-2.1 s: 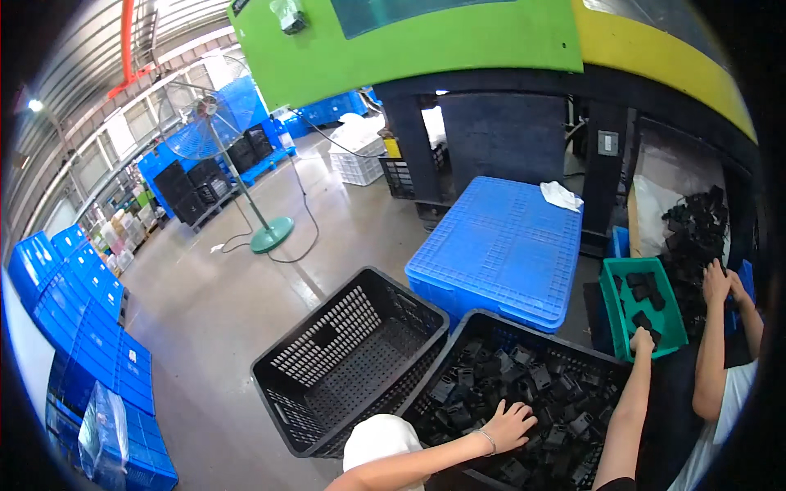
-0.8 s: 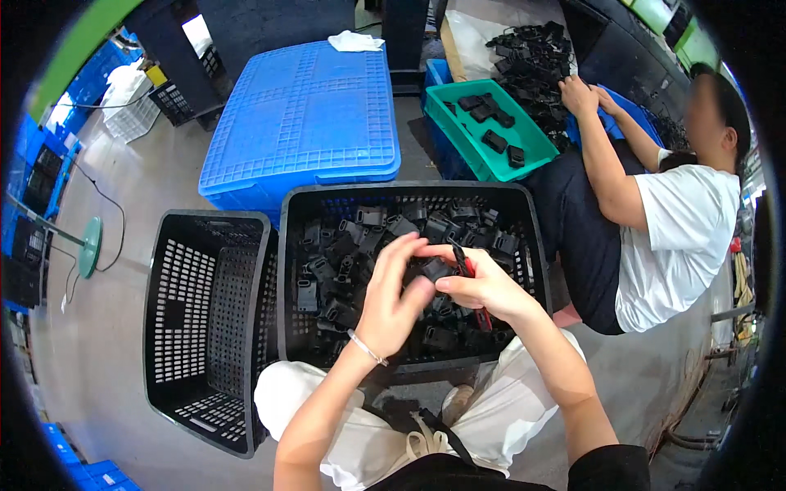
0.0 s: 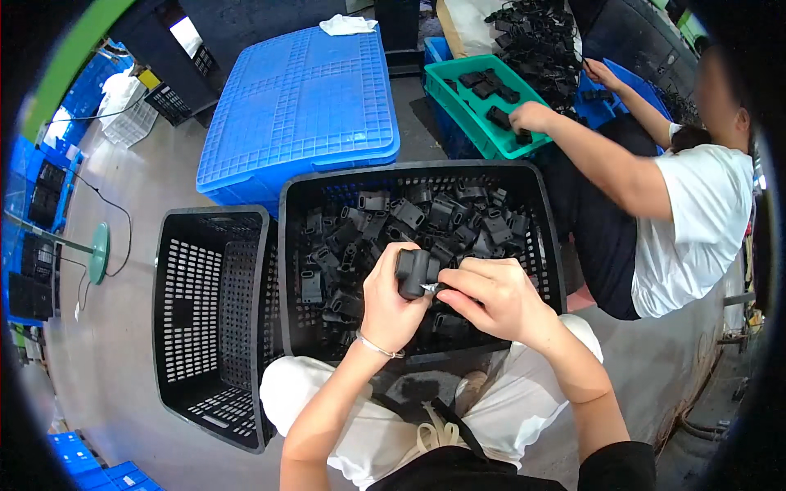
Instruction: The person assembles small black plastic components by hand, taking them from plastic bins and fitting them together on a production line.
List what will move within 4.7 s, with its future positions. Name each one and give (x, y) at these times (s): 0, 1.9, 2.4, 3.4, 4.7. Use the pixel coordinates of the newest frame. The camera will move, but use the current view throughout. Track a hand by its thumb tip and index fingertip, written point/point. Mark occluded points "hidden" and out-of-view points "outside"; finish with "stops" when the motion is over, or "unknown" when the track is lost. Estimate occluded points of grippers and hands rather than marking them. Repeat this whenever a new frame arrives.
red-handled trimming knife: (437, 288) (438, 294) (442, 291) (449, 285) (485, 260)
black plastic component: (416, 273) (415, 282) (423, 291) (426, 286) (422, 284)
left hand: (424, 286)/(414, 253) (430, 284)/(413, 259) (412, 287)/(431, 263) (436, 305)/(430, 268) (444, 299)/(426, 278)
right hand: (441, 299)/(446, 280) (440, 303)/(447, 290) (454, 299)/(426, 255) (450, 292)/(458, 280) (462, 255)/(459, 247)

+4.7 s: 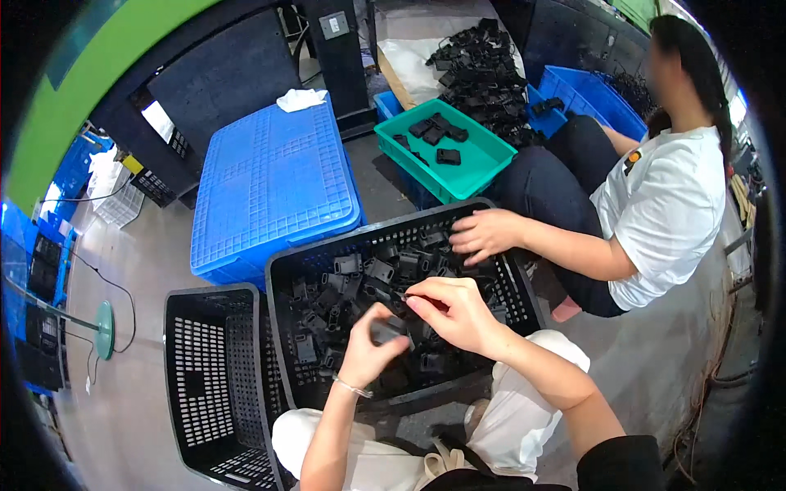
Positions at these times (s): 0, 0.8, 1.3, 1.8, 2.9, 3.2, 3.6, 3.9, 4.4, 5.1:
red-handled trimming knife: (432, 302) (437, 200) (437, 176) hidden (415, 314) (401, 306) (389, 343) (389, 344) (388, 346) (413, 326)
black plastic component: (448, 156) (444, 155) (445, 158) (429, 142) (367, 321) (356, 331) (361, 332) (362, 332) (358, 335) (368, 339)
left hand: (410, 340)/(394, 325) (423, 377)/(420, 369) (425, 380)/(422, 375) (431, 373)/(426, 365) (393, 324)/(371, 298) (383, 335)/(358, 308) (383, 338)/(366, 314) (381, 337)/(366, 315) (375, 337)/(358, 317) (394, 335)/(368, 319)
right hand: (410, 302)/(409, 295) (430, 161)/(432, 158) (423, 168)/(431, 172) (417, 141)/(424, 135) (388, 329)/(392, 303) (405, 309)/(399, 296) (394, 349)/(391, 333) (394, 353)/(390, 337) (388, 356)/(385, 339) (383, 345)/(392, 323)

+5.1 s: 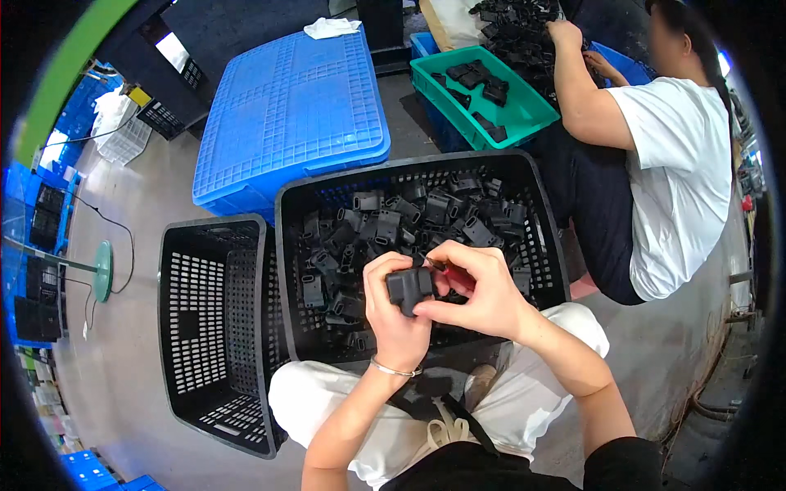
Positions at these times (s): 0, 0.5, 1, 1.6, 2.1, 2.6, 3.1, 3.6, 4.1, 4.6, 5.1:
red-handled trimming knife: (456, 279) (452, 254) (431, 272) (429, 282) (426, 281) (424, 283) (424, 284) (444, 223) (458, 177) (467, 143) (441, 245)
black plastic component: (410, 288) (401, 273) (406, 286) (411, 281) (410, 280) (407, 280) (400, 284) (403, 266) hidden hidden hidden
black plastic component: hidden hidden hidden hidden hidden hidden hidden hidden (509, 141) (447, 158) (395, 263)
left hand: (427, 286)/(401, 263) (405, 274)/(386, 252) (385, 281)/(388, 248) (401, 291)/(394, 255) (402, 292)/(391, 255) (399, 294)/(384, 258) (400, 297)/(377, 262) (403, 267)/(391, 242) (435, 324)/(420, 303) (435, 314)/(403, 289) (420, 261)/(404, 246)
right hand: (419, 297)/(430, 272) (428, 262)/(426, 266) (433, 280)/(432, 270) (430, 293)/(435, 275) (426, 293)/(432, 275) (426, 293)/(429, 274) (425, 291)/(431, 276) (454, 169)/(461, 179) (483, 135)/(486, 129) (440, 157)/(441, 143) (452, 237)/(441, 235)

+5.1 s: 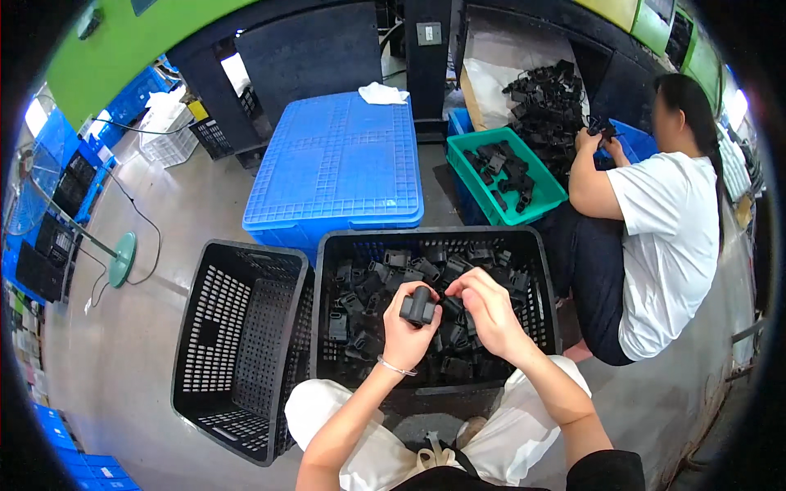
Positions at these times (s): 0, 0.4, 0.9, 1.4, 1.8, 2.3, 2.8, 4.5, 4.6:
red-handled trimming knife: (454, 296) (453, 324) (445, 321) (444, 317) (441, 323) (459, 316) (446, 339) (451, 344) (451, 344)
black plastic component: (418, 307) (425, 317) (432, 317) (430, 318) (425, 319) (430, 336) (429, 349) (436, 354) (436, 354)
left hand: (436, 308)/(426, 295) (441, 331)/(426, 293) (436, 332)/(419, 294) (435, 334)/(417, 295) (436, 337)/(406, 296) (455, 345)/(425, 305) (442, 356)/(430, 334) (449, 362)/(440, 337) (449, 361)/(440, 337)
right hand: (463, 291)/(455, 289) (452, 330)/(452, 317) (444, 328)/(451, 321) (445, 325)/(450, 320) (441, 332)/(446, 322) (457, 323)/(460, 314) (447, 346)/(455, 337) (454, 351)/(459, 341) (454, 351)/(461, 343)

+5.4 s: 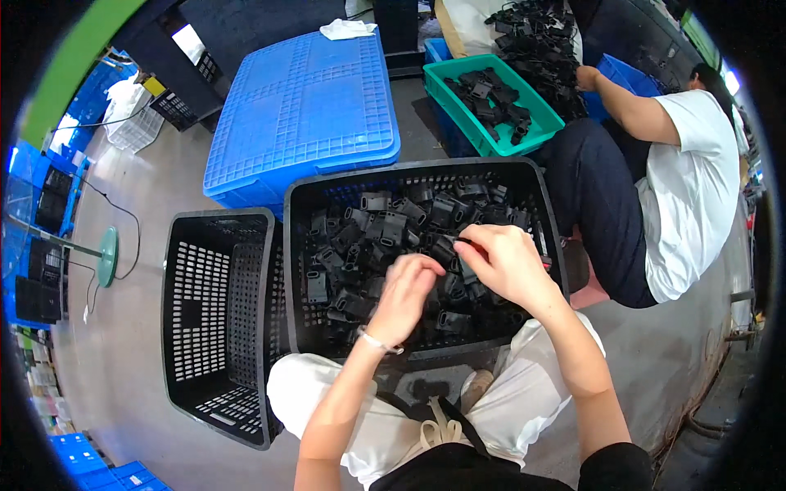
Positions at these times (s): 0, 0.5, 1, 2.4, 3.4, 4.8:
red-handled trimming knife: (470, 243) (475, 237) (474, 244) (509, 119) (463, 278) (463, 250)
black plastic component: hidden hidden hidden (523, 113) (423, 273) (451, 305)
left hand: (418, 267)/(435, 283) (294, 316)/(352, 402) (295, 315)/(351, 404) (490, 332)/(476, 317) (431, 275)/(424, 244) (445, 297)/(454, 276)
right hand: (463, 245)/(468, 241) (465, 239)/(470, 234) (467, 249)/(471, 238) (494, 128)/(506, 126) (454, 285)/(447, 265) (466, 259)/(469, 244)

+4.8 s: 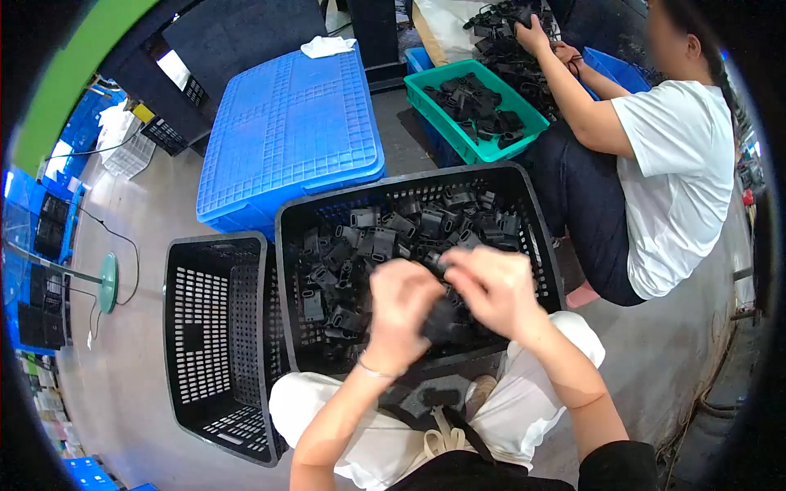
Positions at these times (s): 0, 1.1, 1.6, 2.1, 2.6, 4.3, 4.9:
red-handled trimming knife: (445, 264) (438, 292) (469, 249) (451, 279) (438, 281) (434, 283) (428, 283)
black plastic component: (437, 319) (419, 297) (454, 309) (427, 282) (423, 283) (414, 287) (410, 285)
left hand: (432, 311)/(438, 291) (433, 293)/(421, 275) (461, 314)/(450, 291) (454, 294)/(417, 260) (452, 297)/(412, 264) (447, 290)/(400, 264) (442, 288)/(394, 265)
right hand: (448, 273)/(449, 258) (438, 301)/(440, 288) (457, 251)/(455, 247) (438, 285)/(450, 271) (437, 289)/(448, 273) (435, 290)/(435, 276) (429, 292)/(431, 279)

